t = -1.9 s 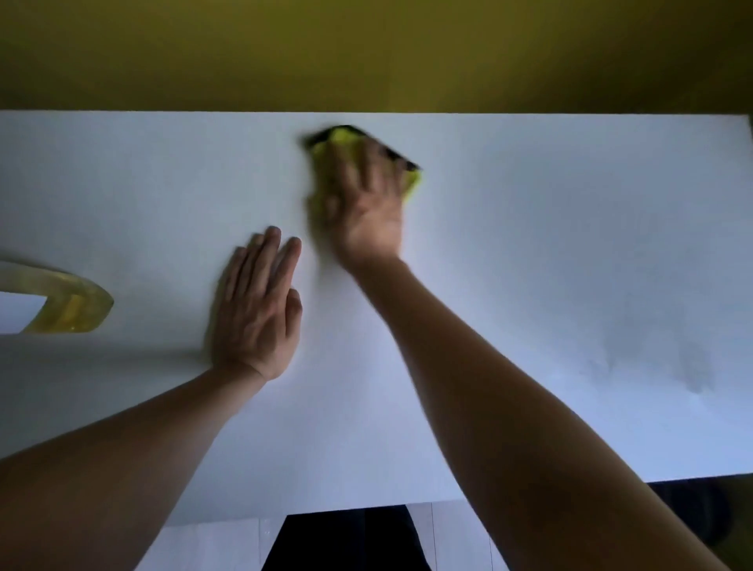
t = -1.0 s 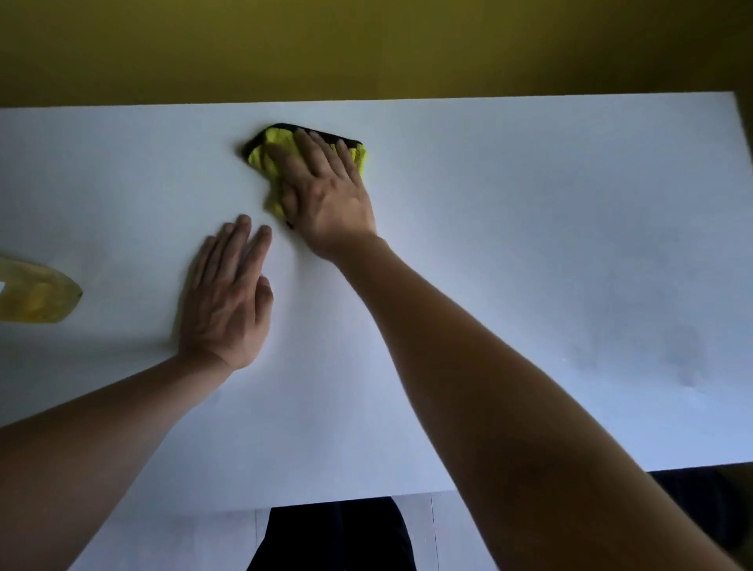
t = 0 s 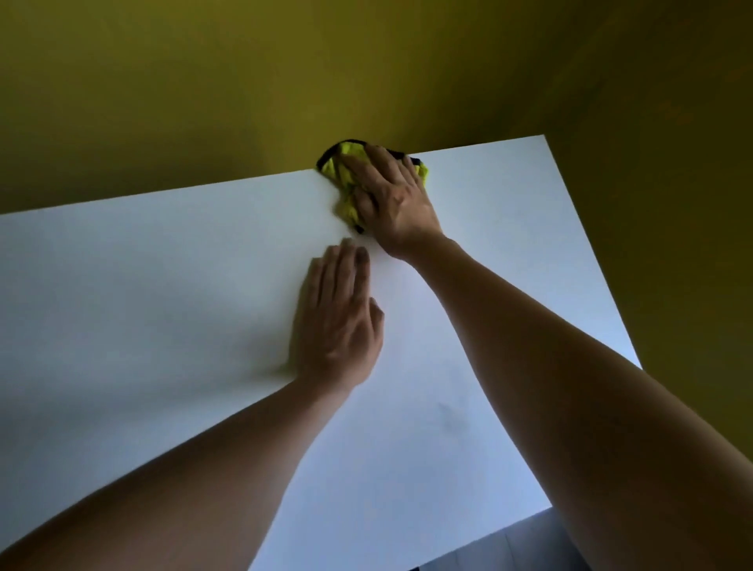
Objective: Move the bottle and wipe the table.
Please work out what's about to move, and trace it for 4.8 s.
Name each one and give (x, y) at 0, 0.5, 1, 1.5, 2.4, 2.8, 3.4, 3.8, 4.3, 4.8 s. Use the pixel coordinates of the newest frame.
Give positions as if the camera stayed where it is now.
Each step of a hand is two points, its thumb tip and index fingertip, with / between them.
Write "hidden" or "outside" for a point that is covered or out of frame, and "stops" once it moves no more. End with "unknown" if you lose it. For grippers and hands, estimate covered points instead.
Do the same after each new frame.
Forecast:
yellow cleaning cloth with black trim: (369, 178) (495, 158) (548, 176) (421, 226) (558, 274) (410, 346) (509, 359) (538, 389) (406, 480) (650, 420)
left hand: (367, 300)/(354, 251) (362, 293)/(353, 247) (351, 294)/(327, 249) (349, 295)/(329, 249) (338, 437)/(325, 384) (337, 437)/(325, 382) (335, 436)/(324, 383) (333, 436)/(323, 382) (332, 436)/(324, 381) (351, 435)/(340, 386)
right hand: (361, 189)/(355, 157) (472, 165)/(479, 139) (535, 181)/(540, 153) (410, 241)/(409, 203) (546, 282)/(551, 246) (390, 373)/(393, 324) (491, 377)/(505, 332) (523, 411)/(534, 363) (376, 518)/(383, 462) (643, 433)/(654, 395)

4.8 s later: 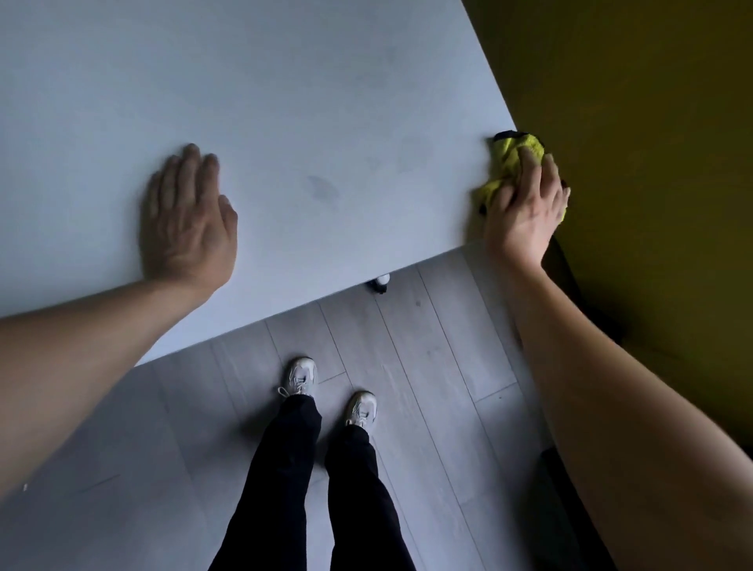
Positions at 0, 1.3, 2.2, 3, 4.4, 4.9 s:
yellow cleaning cloth with black trim: (520, 175) (442, 26) outside (453, 9) (471, 49) (476, 65)
left hand: (217, 196)/(205, 157) (338, 87)/(334, 63) (374, 54)/(372, 13) (374, 56)/(373, 10) (380, 54)/(377, 12) (404, 151)/(409, 110)
right hand: (510, 185)/(526, 154) (428, 32)/(437, 6) outside (458, 12)/(473, 10) (479, 55)/(490, 50) (486, 67)/(497, 63)

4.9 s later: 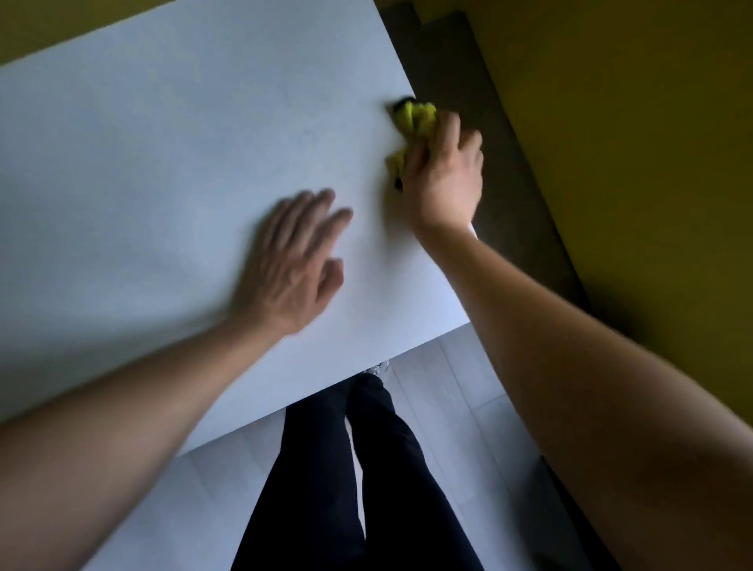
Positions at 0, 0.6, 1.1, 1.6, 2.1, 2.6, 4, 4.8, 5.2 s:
yellow cleaning cloth with black trim: (415, 135) (484, 276) (474, 304) (457, 311) (316, 378) (440, 319) (301, 384) (221, 420) (230, 417)
left hand: (332, 254)/(336, 204) (324, 304)/(337, 246) (228, 341)/(252, 291) (221, 347)/(245, 296) (222, 348)/(248, 299) (220, 348)/(247, 300) (214, 351)/(245, 305) outside/(14, 413) outside/(2, 409)
right hand: (423, 143)/(443, 126) (488, 290)/(507, 268) (461, 309)/(503, 317) (445, 315)/(485, 327) (299, 381)/(345, 385) (429, 325)/(463, 336) (287, 396)/(325, 400) (203, 432)/(248, 434) (212, 425)/(257, 427)

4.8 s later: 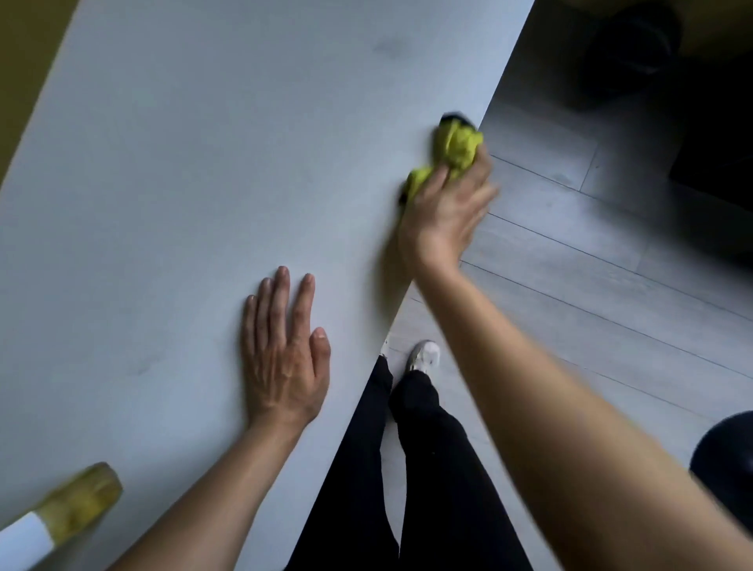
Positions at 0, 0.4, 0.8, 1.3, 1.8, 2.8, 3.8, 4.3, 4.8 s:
yellow cleaning cloth with black trim: (448, 154) (454, 142) (405, 250) (399, 260) (396, 267) (371, 331) (304, 475) (316, 447) (271, 556)
left hand: (312, 326)/(297, 278) (301, 325)/(288, 276) (300, 329)/(287, 278) (300, 327)/(288, 277) (295, 330)/(288, 279) (202, 542)/(190, 493) (201, 541)/(190, 493) (202, 541)/(190, 494) (200, 549)/(193, 495)
right hand: (445, 169)/(478, 150) (447, 156)/(481, 134) (396, 262)/(434, 237) (393, 277)/(429, 250) (393, 284)/(429, 261) (368, 349)/(401, 323) (296, 495)/(334, 460) (308, 466)/(346, 435) outside/(299, 541)

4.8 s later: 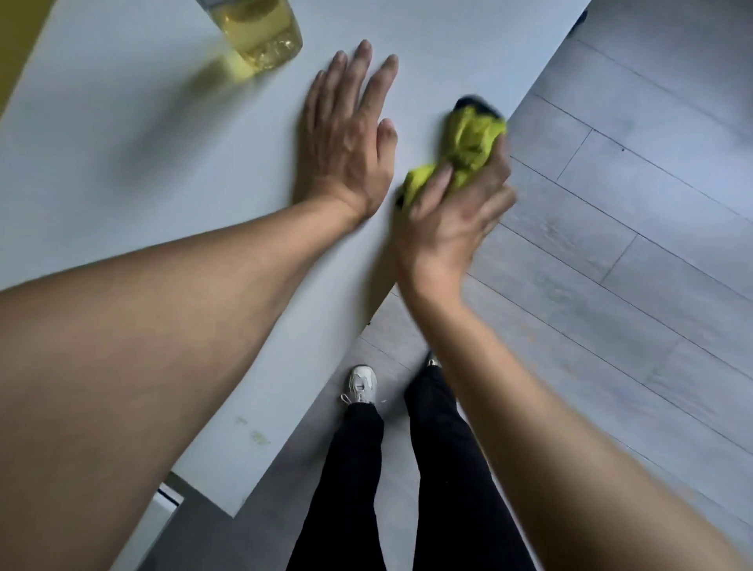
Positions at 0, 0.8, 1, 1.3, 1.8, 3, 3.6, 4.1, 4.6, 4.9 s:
yellow cleaning cloth with black trim: (461, 150) (414, 216) (316, 366) (402, 235) (351, 307) (229, 495) (322, 315) (241, 258) (218, 234) (210, 238)
left hand: (382, 123)/(384, 61) (235, 303)/(222, 250) (235, 304)/(222, 250) (207, 350)/(205, 295) (208, 354)/(206, 298) (209, 350)/(209, 295) (206, 353)/(204, 296) (194, 346)/(184, 290) (195, 348)/(181, 300) (257, 411)/(208, 397)
right hand: (444, 171)/(496, 141) (403, 235)/(451, 209) (301, 376)/(351, 350) (392, 252)/(438, 231) (341, 328)/(387, 303) (217, 509)/(263, 485) (309, 340)/(339, 295) (225, 285)/(213, 230) (209, 274)/(172, 226) (212, 277)/(178, 249)

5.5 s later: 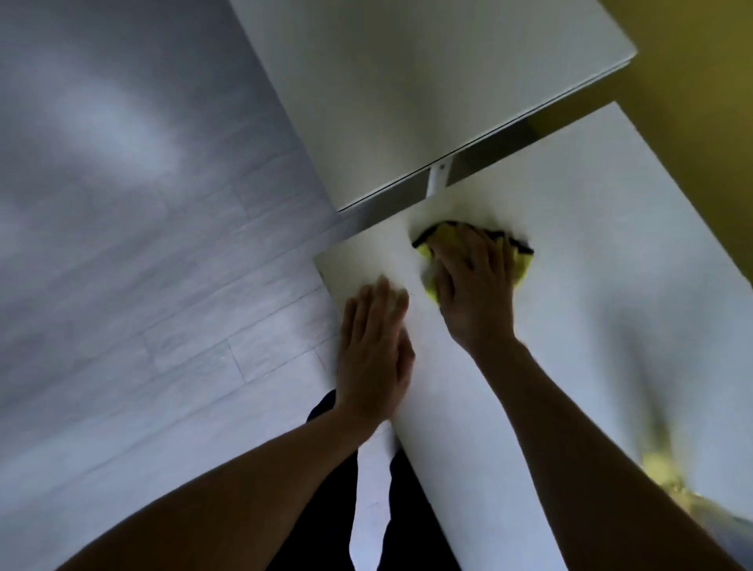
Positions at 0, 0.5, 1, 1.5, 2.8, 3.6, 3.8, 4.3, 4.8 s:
yellow cleaning cloth with black trim: (472, 258) (343, 258) (426, 212) (531, 162) (627, 120) (681, 186) (637, 126) (683, 200) (663, 175)
left hand: (400, 331)/(398, 291) (402, 329)/(392, 289) (402, 327)/(399, 290) (405, 325)/(401, 290) (552, 269)/(556, 232) (550, 270)/(555, 232) stops
right hand: (441, 265)/(438, 240) (311, 255)/(303, 249) (394, 210)/(399, 200) (503, 151)/(502, 153) (611, 99)/(604, 103) (685, 158)/(690, 147) (641, 97)/(641, 87) (705, 175)/(702, 172) (686, 145)/(680, 140)

